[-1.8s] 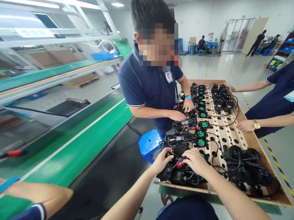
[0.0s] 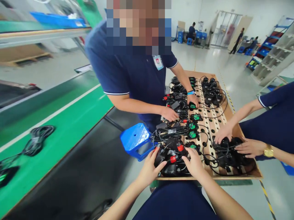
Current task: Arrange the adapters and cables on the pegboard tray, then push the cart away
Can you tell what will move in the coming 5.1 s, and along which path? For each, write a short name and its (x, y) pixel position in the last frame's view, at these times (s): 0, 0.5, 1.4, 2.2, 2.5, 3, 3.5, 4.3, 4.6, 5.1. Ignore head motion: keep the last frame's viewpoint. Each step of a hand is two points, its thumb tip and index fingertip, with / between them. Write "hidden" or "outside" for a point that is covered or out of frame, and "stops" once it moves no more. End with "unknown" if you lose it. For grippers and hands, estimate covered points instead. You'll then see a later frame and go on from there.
black power adapter with coiled cable and red connector: (169, 163) (167, 162) (171, 159) (171, 160) (171, 160) (171, 160) (171, 160) (173, 159) (166, 159) (169, 158)
left hand: (164, 161)/(159, 149) (163, 163)/(159, 150) (168, 163)/(165, 152) (167, 161)/(164, 152) (167, 161)/(164, 152) (167, 161)/(163, 152) (166, 161)/(163, 153) (169, 168)/(166, 152) (161, 164)/(157, 153) (164, 163)/(159, 153)
right hand: (185, 157)/(186, 149) (200, 168)/(198, 166) (200, 168)/(198, 168) (200, 168)/(198, 168) (199, 168)/(197, 167) (199, 168)/(198, 168) (199, 168)/(197, 168) (201, 170)/(204, 168) (193, 165)/(192, 164) (196, 166)/(195, 167)

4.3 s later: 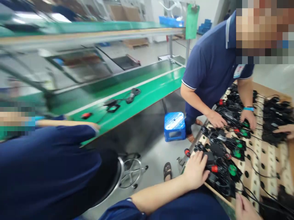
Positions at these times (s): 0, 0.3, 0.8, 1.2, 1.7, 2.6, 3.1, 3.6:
black power adapter with coiled cable and red connector: (212, 167) (205, 163) (208, 164) (208, 165) (205, 164) (210, 165) stops
round black pump unit with cord: (263, 200) (263, 200) (263, 200) (263, 200) (263, 200) (267, 201) (267, 190) (278, 158)
left hand: (206, 174)/(205, 156) (199, 165)/(197, 152) (203, 166)/(202, 154) (204, 167)/(202, 154) (202, 163)/(197, 150) (207, 165)/(202, 153) (208, 165)/(203, 152) (206, 163)/(202, 150)
right hand: (235, 196)/(235, 194) (229, 186)/(226, 183) (234, 190)/(231, 189) (235, 191)/(231, 191) (236, 191)/(231, 191) (282, 208)/(287, 199) (277, 196)/(279, 188) (284, 161)/(290, 157)

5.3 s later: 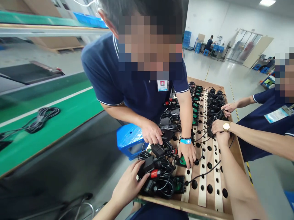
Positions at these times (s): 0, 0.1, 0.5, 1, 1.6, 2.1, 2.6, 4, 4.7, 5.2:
black power adapter with coiled cable and red connector: (153, 173) (153, 173) (154, 174) (151, 176) (154, 176) (156, 175) (159, 176) (186, 165) (224, 159) (218, 183)
round black pump unit with cord: hidden (213, 131) (222, 135) (222, 135) (222, 135) (222, 135) (222, 135) hidden hidden hidden
left hand: (148, 172)/(144, 162) (148, 172)/(144, 162) (148, 173)/(144, 161) (149, 172)/(149, 160) (154, 171)/(152, 156) (157, 167)/(157, 157) (165, 167)/(164, 162) (190, 157)/(180, 136) (211, 149)/(198, 135) (216, 189)/(209, 164)

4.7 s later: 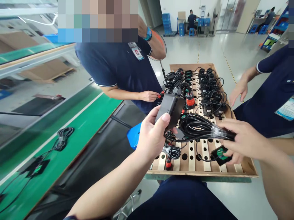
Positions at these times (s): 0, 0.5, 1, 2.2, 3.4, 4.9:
black power adapter with coiled cable and red connector: (183, 119) (210, 149) (225, 160) (218, 164) stops
black power adapter with coiled cable and red connector: hidden (160, 137) (160, 137) (158, 139) (151, 129) (128, 89)
left hand: (169, 113)/(170, 109) (210, 154)/(204, 137) (222, 170)/(220, 150) (159, 154)/(165, 147) (155, 130)/(148, 111) (136, 96)/(131, 87)
right hand: (225, 139)/(215, 131) (231, 154)/(226, 154) unknown

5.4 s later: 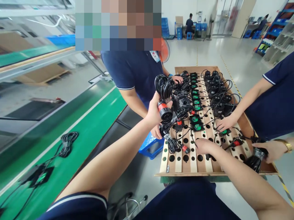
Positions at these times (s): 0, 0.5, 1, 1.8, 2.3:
black power adapter with coiled cable and red connector: (164, 96) (168, 97) (163, 93) (160, 91) (165, 96)
black power adapter with plastic-wrapped cable coil: (173, 144) (166, 138) (174, 140) (181, 149) (198, 147)
left hand: (173, 105)/(167, 94) (174, 106)/(171, 96) (171, 102)/(166, 92) (170, 98)/(164, 91) (172, 105)/(167, 96)
right hand: (197, 151)/(198, 150) (169, 152)/(175, 140) (188, 143)/(182, 133) (197, 157)/(192, 149) (222, 150)/(218, 145)

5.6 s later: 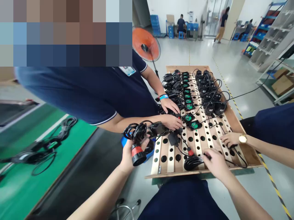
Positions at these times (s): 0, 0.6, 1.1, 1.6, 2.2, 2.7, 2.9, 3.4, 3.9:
black power adapter with coiled cable and red connector: (138, 139) (130, 128) (114, 114) (146, 134) (167, 146) stops
black power adapter with plastic-wrapped cable coil: (195, 161) (187, 147) (190, 127) (214, 143) (225, 149) (217, 155) (215, 156) (209, 150) (214, 148)
left hand: (149, 143)/(145, 133) (144, 131)/(140, 122) (134, 117)/(124, 109) unknown
right hand: (204, 155)/(204, 152) (176, 140)/(180, 141) (193, 121)/(198, 126) (219, 134)/(225, 140) (236, 144)/(239, 149) (226, 153)/(231, 160) (226, 153)/(228, 159) (231, 160)/(227, 152) (233, 155)/(230, 149)

